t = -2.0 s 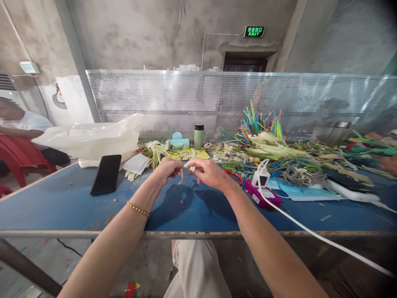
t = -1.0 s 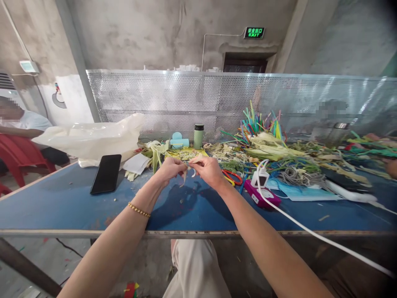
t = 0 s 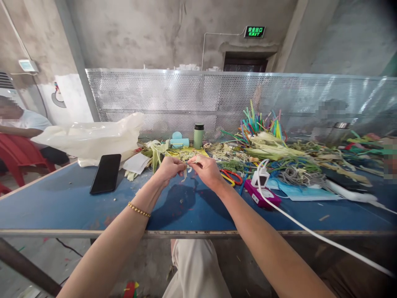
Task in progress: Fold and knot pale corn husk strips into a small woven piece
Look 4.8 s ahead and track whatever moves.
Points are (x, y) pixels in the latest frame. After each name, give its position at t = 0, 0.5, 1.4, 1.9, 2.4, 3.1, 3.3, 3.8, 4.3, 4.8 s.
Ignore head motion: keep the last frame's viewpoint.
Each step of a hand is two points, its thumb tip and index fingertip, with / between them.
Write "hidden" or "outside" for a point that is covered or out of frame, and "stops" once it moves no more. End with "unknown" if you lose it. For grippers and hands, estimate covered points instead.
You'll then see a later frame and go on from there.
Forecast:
left hand: (188, 166)/(185, 171) (188, 165)/(185, 170) (191, 169)/(186, 173) (191, 169)/(187, 174) (190, 168)/(185, 173) (193, 170)/(189, 174) (194, 171)/(191, 174) (194, 171)/(188, 173) (196, 171)/(189, 176) (196, 174)/(189, 178)
right hand: (189, 163)/(187, 164) (188, 163)/(186, 163) (198, 162)/(193, 164) (198, 167)/(192, 167) (198, 161)/(193, 161) (198, 160)/(196, 163) (200, 158)/(198, 162) (194, 164)/(193, 167) (194, 162)/(195, 167) (194, 168)/(195, 172)

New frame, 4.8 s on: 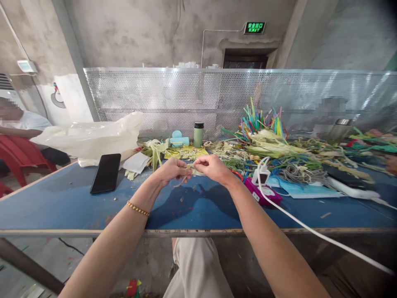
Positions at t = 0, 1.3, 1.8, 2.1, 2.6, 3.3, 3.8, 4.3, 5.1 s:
pale corn husk strip piece: (192, 168) (190, 172) (191, 171) (190, 171) (189, 173) (187, 176) (188, 174) (189, 163) (193, 161)
left hand: (196, 172)/(190, 177) (196, 178)/(189, 181) (196, 177)/(189, 180) (195, 176)/(189, 180) (194, 178)/(189, 181) (189, 181)/(188, 183) (195, 179)/(190, 180) (194, 167)/(189, 171) (196, 162)/(192, 168)
right hand: (194, 166)/(195, 170) (193, 167)/(190, 168) (194, 168)/(194, 172) (193, 169)/(192, 172) (192, 170)/(191, 173) (186, 172)/(184, 175) (184, 163)/(181, 160) (192, 157)/(198, 167) (192, 160)/(195, 162)

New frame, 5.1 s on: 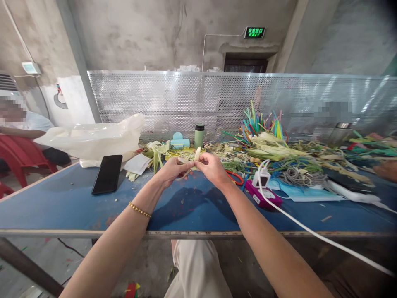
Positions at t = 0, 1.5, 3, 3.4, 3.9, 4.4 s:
left hand: (197, 164)/(193, 170) (193, 163)/(189, 167) (195, 162)/(190, 166) (190, 160)/(189, 166) (193, 162)/(190, 166) (191, 161)/(187, 164)

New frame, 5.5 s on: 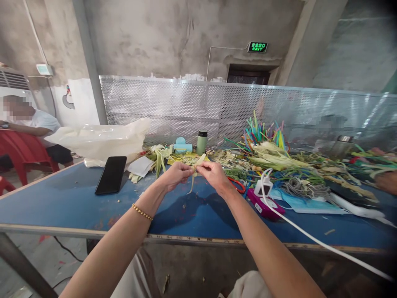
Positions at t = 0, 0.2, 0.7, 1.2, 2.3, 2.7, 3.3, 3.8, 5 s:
pale corn husk strip piece: (195, 170) (197, 171) (198, 170) (197, 171) (192, 167) (193, 168) (196, 172) (194, 172) (191, 181)
left hand: (200, 171)/(188, 177) (202, 175)/(193, 180) (203, 172)/(192, 179) (202, 176)/(192, 179) (196, 164)/(187, 173) (195, 162)/(193, 168) (200, 171)/(193, 179) (190, 171)/(193, 176) (188, 187)/(192, 186)
right hand: (196, 168)/(196, 172) (198, 167)/(197, 170) (198, 167)/(198, 170) (198, 166)/(198, 168) (192, 170)/(195, 177) (197, 173)/(195, 179) (200, 168)/(195, 168) (198, 169)/(196, 173) (196, 183)/(194, 186)

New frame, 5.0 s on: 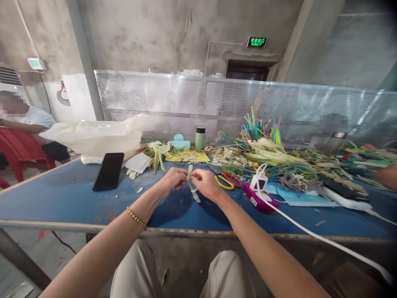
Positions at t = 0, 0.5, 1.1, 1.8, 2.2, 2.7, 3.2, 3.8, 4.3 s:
left hand: (186, 183)/(190, 181) (194, 181)/(188, 179) (196, 180)/(189, 179) (196, 179)/(192, 181) (197, 180)/(191, 182) (197, 184)/(192, 184) (201, 181)/(193, 184) (196, 175)/(189, 181) (195, 181)/(191, 179)

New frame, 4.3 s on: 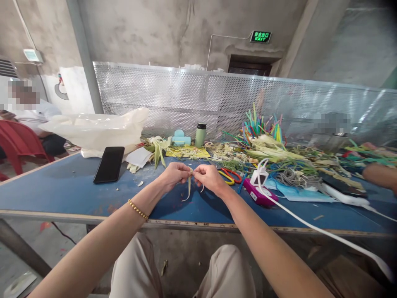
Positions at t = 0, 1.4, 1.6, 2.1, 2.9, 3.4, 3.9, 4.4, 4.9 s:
left hand: (195, 175)/(191, 173) (188, 176)/(196, 174) (196, 172)/(194, 171) (194, 171)/(192, 173) (196, 173)/(195, 174) (199, 173)/(195, 177) (196, 171)/(194, 170) (193, 165)/(190, 163) (192, 165)/(188, 163)
right hand: (194, 175)/(193, 177) (195, 173)/(194, 173) (195, 173)/(195, 172) (194, 171)/(195, 173) (194, 166)/(195, 169) (195, 168)/(197, 171) (199, 163)/(199, 166) (189, 175)/(190, 180) (191, 177)/(191, 181)

